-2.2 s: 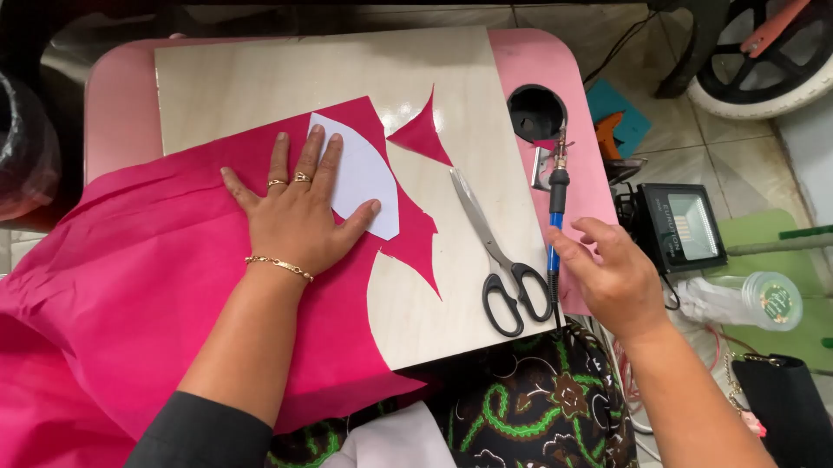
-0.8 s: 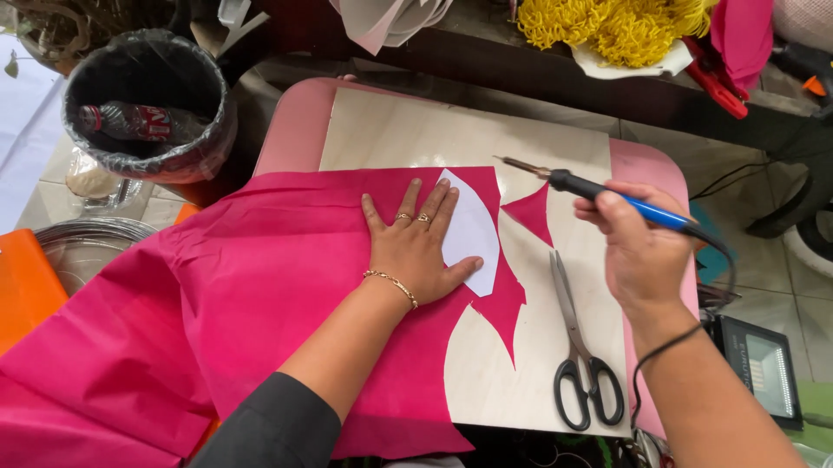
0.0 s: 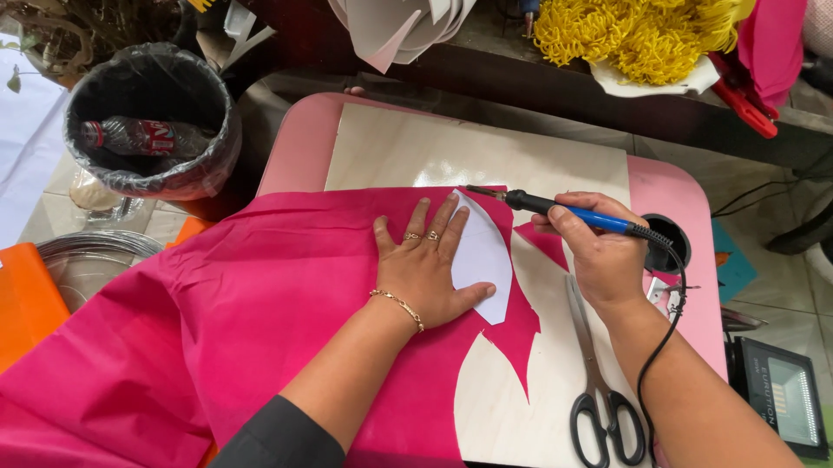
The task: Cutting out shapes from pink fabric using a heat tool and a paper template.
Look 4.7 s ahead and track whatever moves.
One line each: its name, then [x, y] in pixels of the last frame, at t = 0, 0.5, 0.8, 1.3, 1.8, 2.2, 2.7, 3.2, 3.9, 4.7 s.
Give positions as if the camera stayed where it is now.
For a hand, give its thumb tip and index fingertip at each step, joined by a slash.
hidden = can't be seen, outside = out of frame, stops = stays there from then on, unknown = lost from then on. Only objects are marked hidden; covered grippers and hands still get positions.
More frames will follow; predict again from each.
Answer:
blue and black soldering iron: [560, 211] [557, 211] [558, 211] [563, 216] [572, 226] [578, 236] [582, 246] [585, 263] [584, 287] [579, 309]
right hand: [552, 208]/[555, 200] [548, 210]/[551, 202] [548, 208]/[551, 202] [556, 216]/[559, 208] [569, 228]/[573, 218] [575, 237]/[579, 228] [583, 248]/[588, 240] [585, 266]/[588, 256] [579, 293]/[586, 283] [575, 316]/[581, 309]

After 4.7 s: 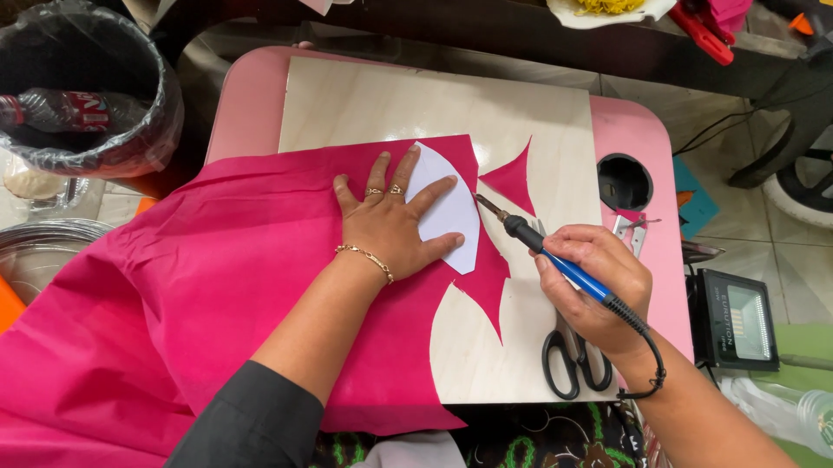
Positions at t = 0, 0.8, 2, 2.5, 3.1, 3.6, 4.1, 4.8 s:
blue and black soldering iron: [543, 248] [540, 276] [526, 315] [518, 319] [517, 325] [514, 337] [511, 351] [508, 369]
left hand: [459, 238]/[447, 178] [457, 238]/[450, 181] [459, 238]/[450, 184] [458, 241]/[469, 206] [463, 252]/[469, 224] stops
right hand: [539, 255]/[545, 248] [533, 282]/[538, 277] [522, 327]/[523, 325] [514, 330]/[517, 325] [511, 336]/[514, 332] [506, 347]/[509, 343] [508, 361]/[510, 358] [502, 380]/[508, 380]

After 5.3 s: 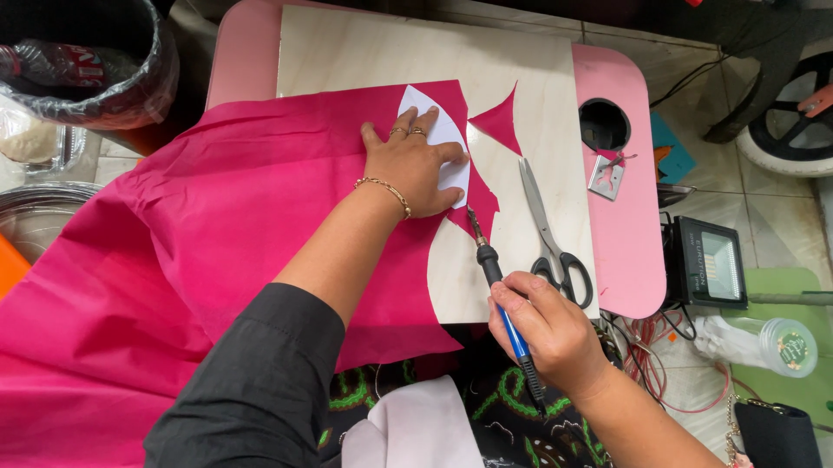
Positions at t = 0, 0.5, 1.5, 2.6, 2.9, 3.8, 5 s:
blue and black soldering iron: [496, 285] [495, 288] [675, 140] outside [456, 28] [418, 38] [408, 42]
left hand: [458, 195]/[461, 161] [458, 195]/[461, 159] [457, 193]/[440, 124] [506, 199]/[454, 143] [511, 206]/[455, 142] stops
right hand: [497, 294]/[498, 290] [495, 298]/[498, 294] [667, 142]/[678, 134] outside [453, 18]/[451, 21] [408, 35]/[406, 43] [396, 44]/[399, 47]

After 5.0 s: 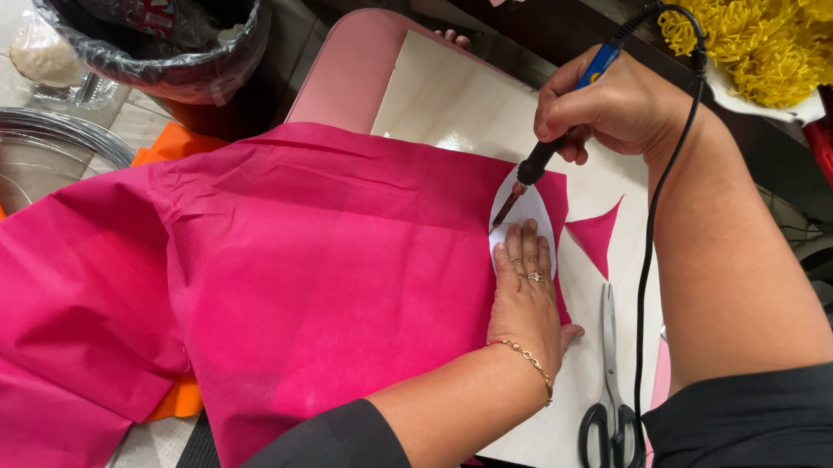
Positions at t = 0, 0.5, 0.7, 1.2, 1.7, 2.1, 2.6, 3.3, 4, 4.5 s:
blue and black soldering iron: [557, 135] [559, 129] [559, 126] [563, 120] [560, 123] [563, 118] [567, 113] [565, 115] [568, 108] [571, 104]
left hand: [581, 327]/[544, 239] [582, 326]/[545, 238] [581, 327]/[546, 239] [581, 327]/[546, 239] [582, 328]/[547, 238] [581, 326]/[545, 239] [551, 274]/[542, 234] [549, 277]/[549, 236] [542, 273]/[541, 238] [542, 264]/[539, 226]
right hand: [543, 132]/[544, 135] [547, 122]/[550, 126] [546, 121]/[549, 123] [548, 114]/[552, 116] [545, 118]/[550, 119] [549, 112]/[555, 112] [554, 107]/[558, 110] [552, 111]/[555, 112] [555, 103]/[559, 101] [560, 99]/[564, 99]

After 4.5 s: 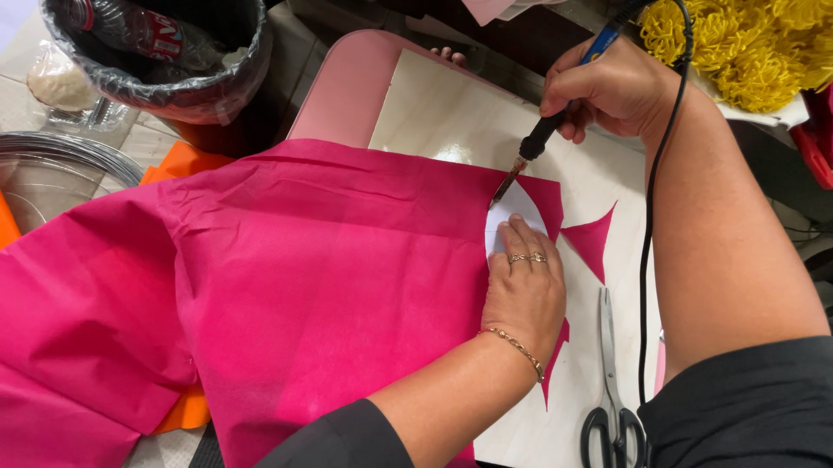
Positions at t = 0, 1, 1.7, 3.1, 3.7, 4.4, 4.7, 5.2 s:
blue and black soldering iron: [557, 114] [564, 112] [570, 107] [581, 103] [585, 102] [588, 100] stops
left hand: [536, 269]/[533, 232] [531, 266]/[524, 221] [527, 269]/[524, 222] [524, 264]/[518, 217] stops
right hand: [546, 110]/[550, 109] [557, 105]/[557, 106] [562, 100]/[562, 101] [571, 97]/[574, 96] [576, 93]/[580, 93] [579, 91]/[584, 91] [581, 89]/[586, 89] [585, 88]/[587, 89]

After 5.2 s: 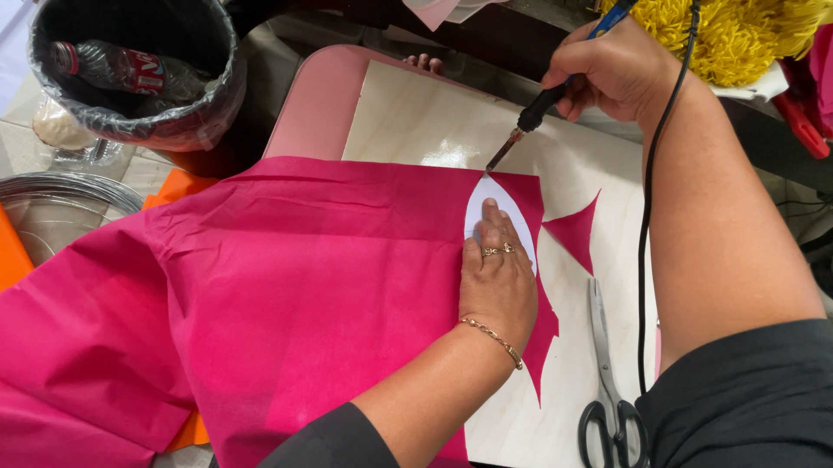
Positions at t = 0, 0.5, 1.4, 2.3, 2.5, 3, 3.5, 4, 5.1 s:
blue and black soldering iron: [558, 87] [562, 86] [565, 84] outside outside outside [504, 374] [496, 368] [497, 365]
left hand: [510, 264]/[500, 215] [511, 263]/[499, 215] [510, 261]/[499, 214] [498, 240]/[494, 207] [492, 245]/[500, 238] [484, 243]/[476, 224] [481, 240]/[484, 217] stops
right hand: [550, 80]/[552, 81] [552, 79]/[557, 80] [556, 76]/[562, 78] [807, 282]/[798, 282] outside outside [503, 366]/[509, 376] [496, 362]/[502, 372] [495, 359]/[503, 366]

